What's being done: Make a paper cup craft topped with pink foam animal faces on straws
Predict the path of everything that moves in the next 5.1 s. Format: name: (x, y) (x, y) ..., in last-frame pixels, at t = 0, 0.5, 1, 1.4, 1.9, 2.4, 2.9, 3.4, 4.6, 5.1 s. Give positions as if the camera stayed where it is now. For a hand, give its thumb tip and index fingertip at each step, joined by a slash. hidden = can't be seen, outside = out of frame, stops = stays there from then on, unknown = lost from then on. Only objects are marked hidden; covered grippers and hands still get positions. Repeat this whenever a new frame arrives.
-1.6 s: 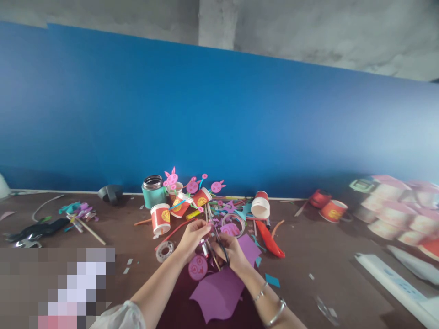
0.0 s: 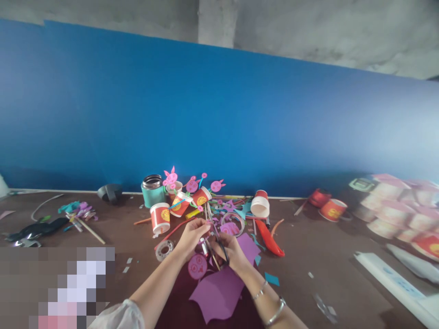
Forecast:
black-handled scissors: (217, 238) (216, 238) (236, 230) (228, 227) (229, 226) (233, 222) (230, 231) (220, 239) stops
small round pink foam face: (209, 222) (207, 222) (207, 225) (214, 243) (213, 260) stops
small pink foam cutout: hidden hidden hidden hidden hidden (215, 226) (210, 214) (212, 214) (208, 218) (211, 219)
left hand: (213, 225)/(209, 229) (211, 225)/(208, 230) (212, 226)/(210, 229) (217, 252)/(217, 256) (214, 248)/(221, 248) (213, 234)/(216, 225) (208, 218)/(208, 225) (211, 221)/(209, 230) (212, 221)/(211, 228) (214, 223)/(210, 231)
right hand: (208, 245)/(210, 246) (208, 247)/(213, 248) (228, 226)/(229, 226) (233, 236)/(228, 224) (231, 235)/(229, 222) (232, 231)/(229, 220) (221, 232)/(227, 226) (211, 244)/(212, 242) (211, 240)/(215, 241) (210, 241)/(216, 243)

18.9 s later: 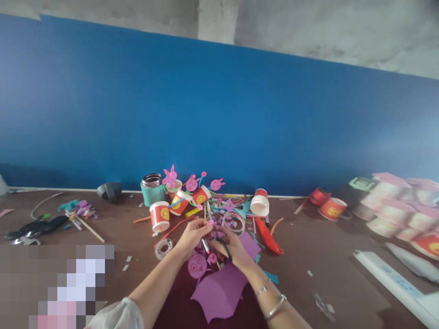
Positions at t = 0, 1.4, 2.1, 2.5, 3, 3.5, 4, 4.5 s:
black-handled scissors: (218, 238) (218, 238) (218, 239) (218, 239) (218, 239) (225, 231) (224, 233) (226, 229)
small round pink foam face: (212, 258) (212, 258) (212, 258) (212, 258) (212, 258) (212, 258) (212, 258) (214, 233)
small pink foam cutout: (210, 223) (208, 223) (209, 225) (209, 224) (207, 227) (203, 256) (201, 257) (200, 259)
left hand: (215, 225)/(211, 230) (213, 224)/(210, 229) (212, 226)/(209, 230) (212, 226)/(209, 230) (210, 229)/(206, 233) (201, 261)/(205, 258) (205, 252)/(210, 248) (213, 242)/(213, 242)
right hand: (210, 243)/(212, 231) (211, 244)/(210, 233) (210, 246)/(209, 235) (210, 246)/(210, 236) (211, 250)/(209, 239) (216, 236)/(217, 227) (215, 236)/(216, 229) (218, 232)/(218, 226)

